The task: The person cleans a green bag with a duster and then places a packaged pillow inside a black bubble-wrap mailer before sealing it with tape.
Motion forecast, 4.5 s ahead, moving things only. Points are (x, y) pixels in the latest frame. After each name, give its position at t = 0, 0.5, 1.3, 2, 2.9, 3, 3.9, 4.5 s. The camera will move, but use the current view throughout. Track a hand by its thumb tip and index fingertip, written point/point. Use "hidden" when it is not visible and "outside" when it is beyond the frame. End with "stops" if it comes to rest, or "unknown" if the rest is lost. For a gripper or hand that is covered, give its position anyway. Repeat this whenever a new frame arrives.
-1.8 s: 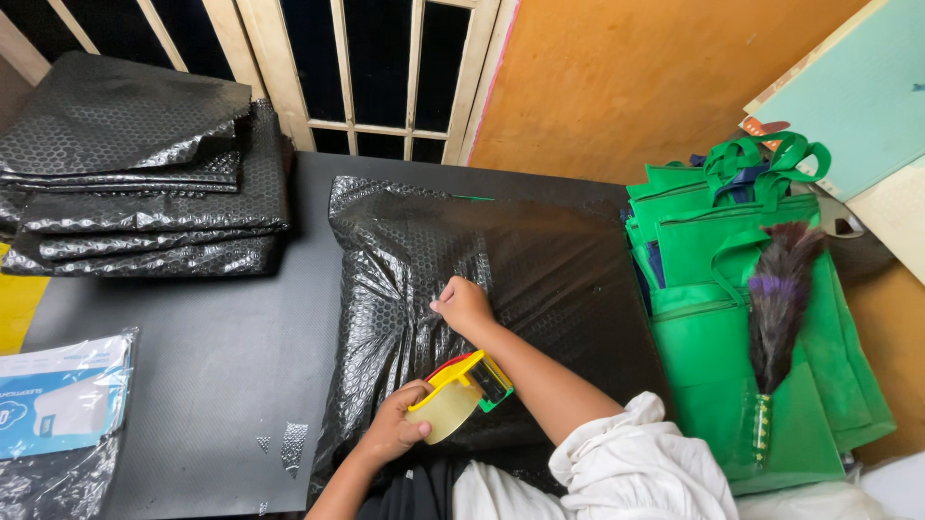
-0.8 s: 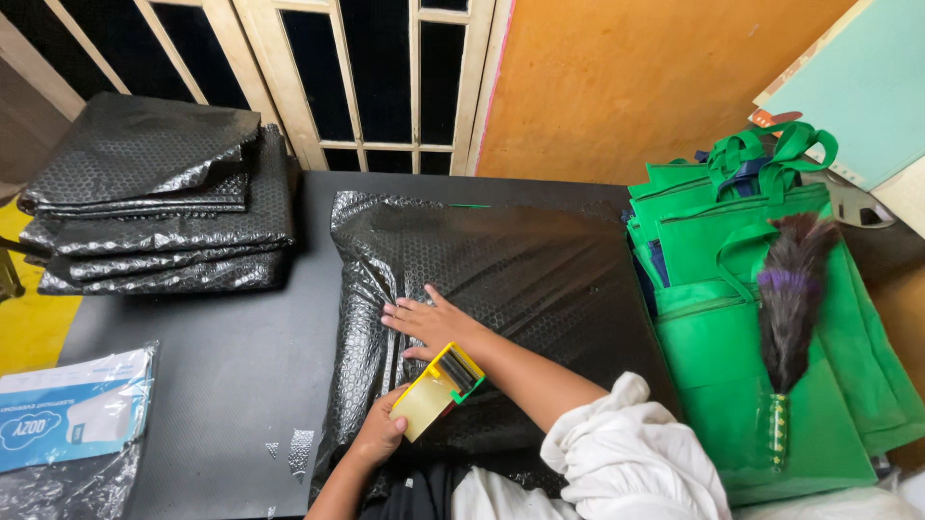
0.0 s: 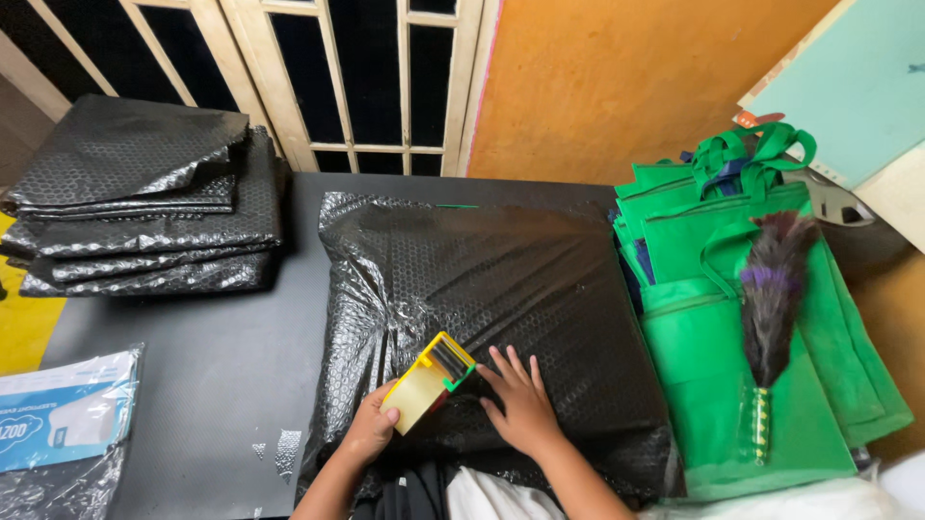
yellow tape dispenser with clear tape roll: (426, 383) (404, 412) (271, 487) outside outside outside outside outside
left hand: (398, 411)/(416, 391) (382, 445)/(374, 438) outside outside outside outside outside outside
right hand: (484, 399)/(475, 368) (493, 383)/(486, 358) (292, 449)/(288, 447) outside outside (256, 516)/(263, 503) outside outside

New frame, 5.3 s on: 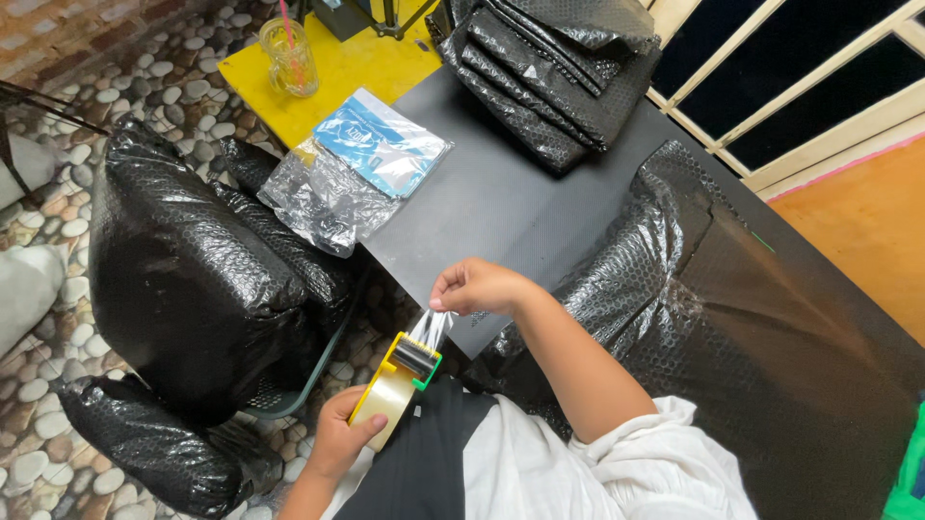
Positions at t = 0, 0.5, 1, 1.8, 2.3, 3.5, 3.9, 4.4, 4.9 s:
yellow tape dispenser with clear tape roll: (395, 387) (363, 392) (308, 382) (342, 383) (364, 389) (405, 381) (414, 387) (413, 380) (394, 404)
strip of clear tape: (431, 326) (420, 340) (440, 351) (441, 349) (432, 350) hidden hidden hidden hidden
strip of clear tape: hidden hidden hidden hidden hidden hidden hidden (459, 351) (434, 336)
left hand: (386, 417)/(389, 403) (350, 419)/(355, 399) (301, 411)/(301, 397) (337, 409)/(339, 394) (360, 415)/(365, 407) (420, 402)/(397, 422) (418, 422)/(416, 400) (405, 408)/(405, 408) (375, 442)/(388, 441)
right hand: (433, 306)/(437, 308) (427, 327)/(432, 332) (444, 337)/(443, 336) (454, 339)/(467, 310) (432, 305)/(429, 298) (426, 351)/(436, 356) (432, 377)/(441, 364) (451, 342)/(475, 344) (443, 311)/(455, 304)

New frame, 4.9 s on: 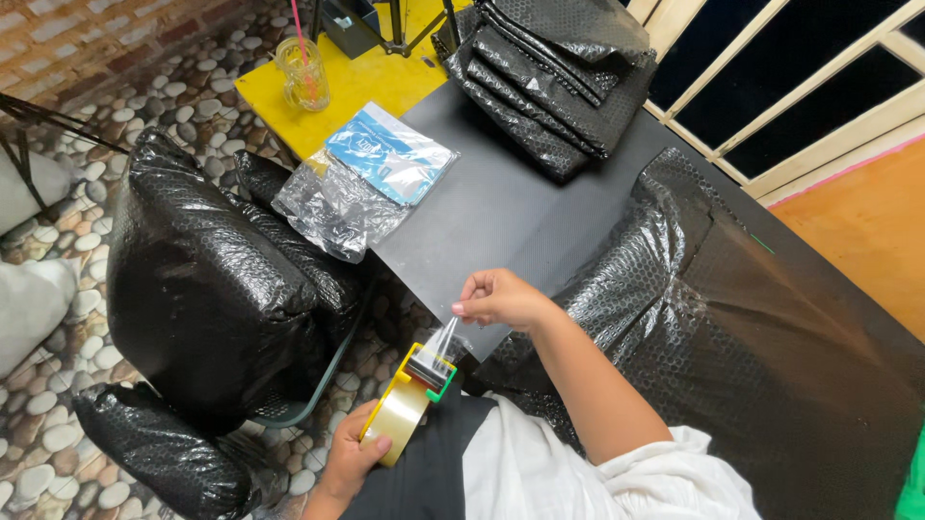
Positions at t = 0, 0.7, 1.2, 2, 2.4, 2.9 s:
yellow tape dispenser with clear tape roll: (408, 400) (292, 382) (334, 390) (366, 394) (396, 380) (403, 388)
strip of clear tape: (445, 335) (447, 336) (427, 334) (423, 331) hidden hidden
left hand: (389, 437)/(401, 437) (278, 432)/(289, 410) (320, 426)/(324, 405) (352, 428)/(366, 425) (392, 415)/(391, 417) (403, 421)/(391, 425)
right hand: (454, 310)/(465, 303) (454, 324)/(467, 322) (440, 325)/(446, 316) (436, 285)/(439, 270) (417, 340)/(403, 322) (434, 342)/(410, 335)

